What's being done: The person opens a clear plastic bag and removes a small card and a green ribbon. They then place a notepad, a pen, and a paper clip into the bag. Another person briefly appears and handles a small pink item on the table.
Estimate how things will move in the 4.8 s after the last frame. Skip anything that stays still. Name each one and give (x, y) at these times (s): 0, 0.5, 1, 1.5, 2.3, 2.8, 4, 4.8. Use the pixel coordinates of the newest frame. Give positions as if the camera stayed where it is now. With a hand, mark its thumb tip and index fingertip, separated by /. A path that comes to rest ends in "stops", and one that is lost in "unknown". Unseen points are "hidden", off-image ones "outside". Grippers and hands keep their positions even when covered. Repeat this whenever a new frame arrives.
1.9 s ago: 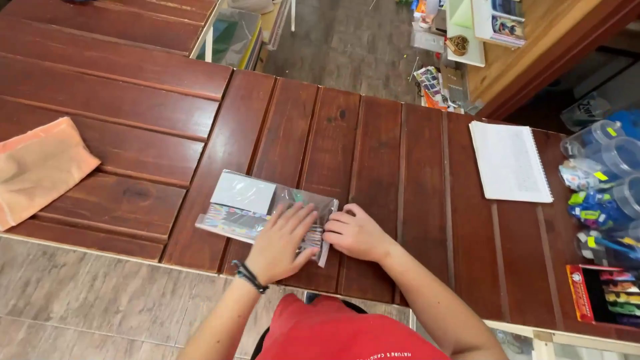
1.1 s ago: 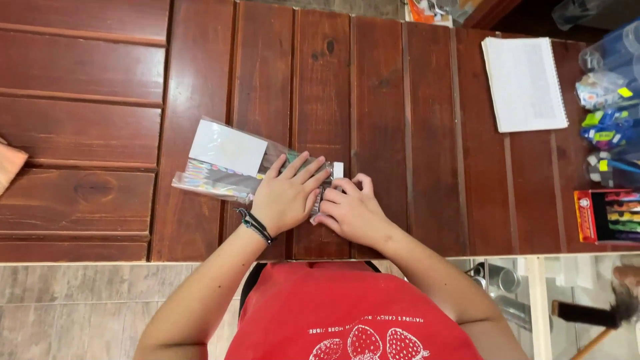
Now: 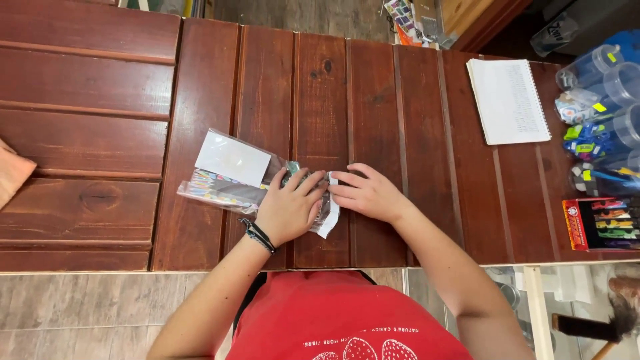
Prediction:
clear plastic bag with green bow: (258, 181) (258, 181) (258, 181) (259, 177) (259, 178) (265, 180) (313, 177) (306, 202)
white paper header strip: (332, 207) (337, 201) (337, 202) (340, 196) (340, 192) (369, 209) (431, 174) (431, 174)
colorful pencil box: (240, 196) (240, 196) (240, 196) (241, 191) (240, 191) (248, 190) (321, 182) (314, 198)
small printed card: (233, 158) (233, 158) (233, 158) (232, 157) (235, 154) (243, 154) (295, 163) (275, 229)
left hand: (319, 201)/(325, 188) (318, 201)/(325, 187) (318, 200)/(325, 188) (316, 199)/(327, 182) (306, 222)/(322, 192) (305, 216)/(325, 203) (321, 183)/(322, 176) (335, 146)/(329, 128)
right hand: (332, 195)/(336, 197) (342, 202)/(349, 201) (345, 192)/(339, 193) (355, 193)/(347, 189) (338, 220)/(338, 223) (383, 214)/(380, 222) (368, 176)/(358, 183) (370, 199)/(366, 191)

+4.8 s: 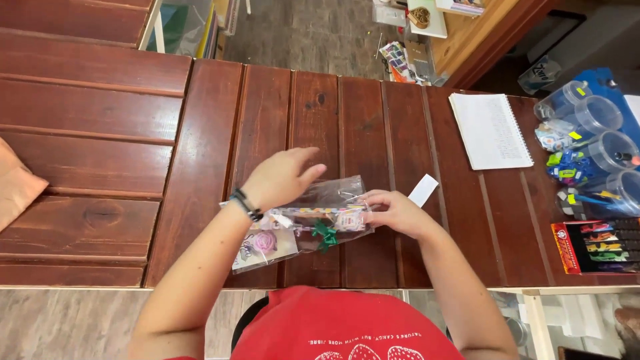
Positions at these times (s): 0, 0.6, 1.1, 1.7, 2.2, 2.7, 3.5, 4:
clear plastic bag with green bow: (298, 222) (295, 223) (296, 223) (294, 221) (299, 225) (317, 225) (327, 225) (330, 221)
colorful pencil box: (305, 217) (447, 186) (315, 197) (159, 173) stops
small printed card: (266, 247) (263, 243) (265, 243) (261, 242) (263, 243) (279, 233) (290, 233) (299, 229)
pink rose ornament: (264, 242) (261, 239) (260, 239) (264, 241) (264, 240) (280, 231) (290, 232) (300, 227)
left hand: (322, 166)/(318, 150) (252, 215)/(251, 200) (264, 221)/(267, 193) (166, 212)/(150, 197) (238, 221)/(235, 220) (251, 214)/(254, 208) (262, 217)/(264, 208) (264, 212)/(265, 204)
right hand: (358, 219)/(355, 211) (520, 189)/(515, 185) (369, 185)/(366, 178) (356, 210)/(355, 205) (354, 208)/(355, 203) (354, 255)/(341, 199) (330, 232)/(319, 228) (334, 226)/(327, 220)

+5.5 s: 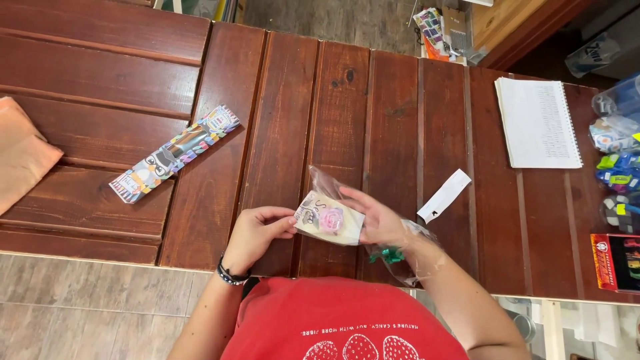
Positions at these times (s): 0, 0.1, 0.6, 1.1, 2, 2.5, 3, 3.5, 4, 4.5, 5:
clear plastic bag with green bow: (368, 226) (369, 225) (367, 221) (362, 214) (364, 213) (366, 212) (365, 215) (361, 228) (355, 214) (352, 210) (355, 208)
small printed card: (329, 219) (330, 220) (325, 218) (324, 211) (327, 211) (328, 210) (329, 212) (321, 216) (318, 214) (312, 212) (311, 212)
left hand: (294, 222)/(296, 213) (295, 220)/(296, 211) (288, 222)/(286, 201) (284, 220)/(278, 209) (285, 208)/(258, 208) (286, 204)/(255, 202) (286, 203)/(260, 200) (323, 209)/(325, 199) (319, 188)/(320, 187) (314, 177)/(317, 177) (313, 177)/(317, 180)
right hand: (360, 243)/(342, 189) (349, 230)/(340, 195) (353, 207)/(346, 204) (341, 220)/(340, 207) (347, 218)/(347, 207) (343, 219)/(344, 209) (347, 223)/(346, 211) (334, 224)/(329, 218) (333, 224)/(333, 197) (330, 233)/(322, 210) (331, 236)/(327, 210)

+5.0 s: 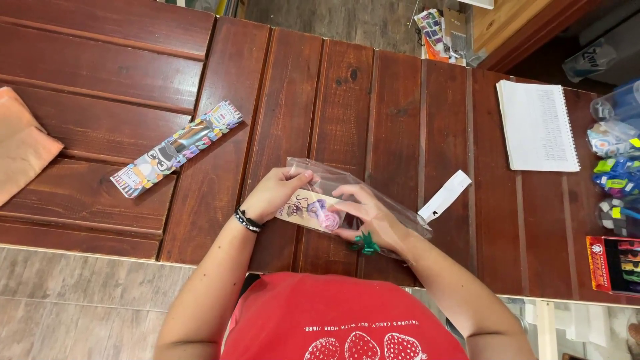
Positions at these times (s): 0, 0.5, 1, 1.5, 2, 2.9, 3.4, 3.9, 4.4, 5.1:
clear plastic bag with green bow: (356, 207) (356, 209) (358, 214) (366, 224) (370, 248) (371, 253) (369, 253) (360, 231) (355, 224) (265, 189)
small printed card: (313, 210) (311, 212) (320, 214) (318, 212) (331, 217) (330, 226) (328, 229) (323, 223) (319, 221) (365, 189)
pink rose ornament: (330, 221) (330, 222) (333, 228) hidden hidden hidden hidden (337, 234) (332, 242) (374, 210)
left hand: (315, 175)/(319, 178) (316, 175)/(320, 181) (323, 180)/(327, 181) (286, 161)/(322, 185) (322, 243)/(319, 221) (314, 237)/(317, 239) (313, 230)/(314, 232) (274, 193)/(302, 187) (293, 187)/(301, 193) (188, 170)/(205, 176)
right hand: (332, 234)/(329, 209) (335, 231)/(328, 207) (336, 222)/(331, 204) (344, 218)/(333, 216) (342, 247)/(335, 243) (354, 267)/(336, 254) (342, 263)/(333, 259) (342, 223)/(339, 219) (339, 235)/(330, 212) (376, 216)/(376, 187)

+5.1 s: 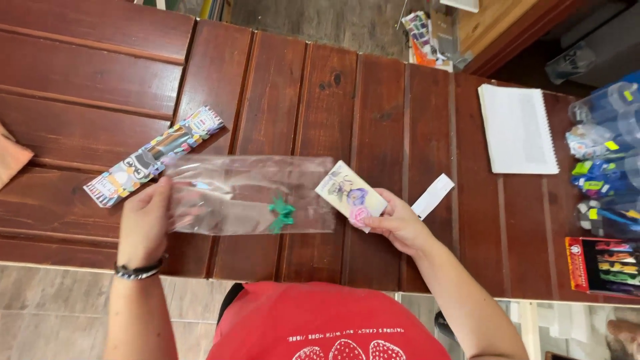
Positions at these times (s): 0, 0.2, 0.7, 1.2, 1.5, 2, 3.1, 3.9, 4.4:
small printed card: (351, 194) (389, 173) (340, 185) (313, 193) (310, 193) (322, 193) (356, 187) (351, 160) (290, 86)
pink rose ornament: (360, 215) (393, 197) (350, 220) (320, 227) (320, 225) (346, 218) (378, 186) (355, 166) (292, 89)
left hand: (168, 178)/(187, 182) (160, 195)/(187, 204) (264, 212)/(291, 191) (292, 207)/(308, 206) (291, 205)/(307, 202) (309, 200)/(318, 201) (343, 191)/(350, 190) (331, 160)/(338, 163) (276, 90)/(278, 89)
right hand: (362, 221)/(362, 191) (395, 202)/(401, 172) (355, 231)/(378, 183) (332, 231)/(343, 190) (328, 245)/(347, 195) (344, 230)/(372, 179) (367, 200)/(411, 164) (408, 195)/(430, 170) (437, 226)/(450, 212)

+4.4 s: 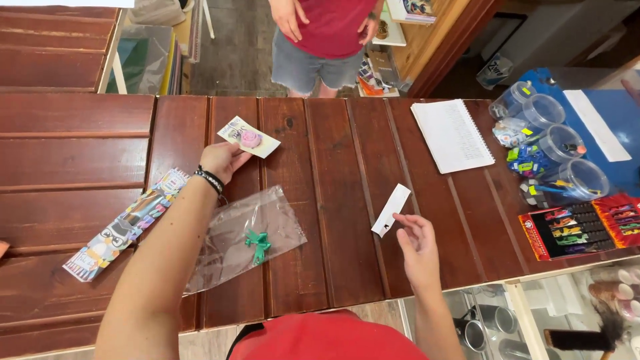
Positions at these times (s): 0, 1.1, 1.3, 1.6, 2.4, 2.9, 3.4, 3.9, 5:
clear plastic bag with green bow: (240, 240) (217, 244) (222, 245) (234, 249) (39, 172) (13, 168) (13, 168) (13, 168) hidden
colorful pencil box: (127, 225) (127, 225) (127, 225) (127, 225) (127, 225) (129, 223) (71, 206) (74, 213) hidden
pink rose ornament: (250, 139) (229, 143) (229, 143) (229, 143) (229, 143) (229, 143) (229, 143) (229, 143) hidden
left hand: (237, 142)/(239, 142) (219, 285)/(216, 253) (184, 287)/(193, 265) (186, 260)/(183, 235) outside (110, 285)/(82, 246) (102, 259)/(41, 249) (222, 263)/(231, 254) outside
right hand: (400, 231)/(408, 216) (263, 255)/(256, 223) (279, 249)/(273, 231) (290, 255)/(283, 245) (317, 263)/(313, 257) (321, 259)/(319, 253) (325, 256)/(322, 249) (392, 291)/(391, 284) outside

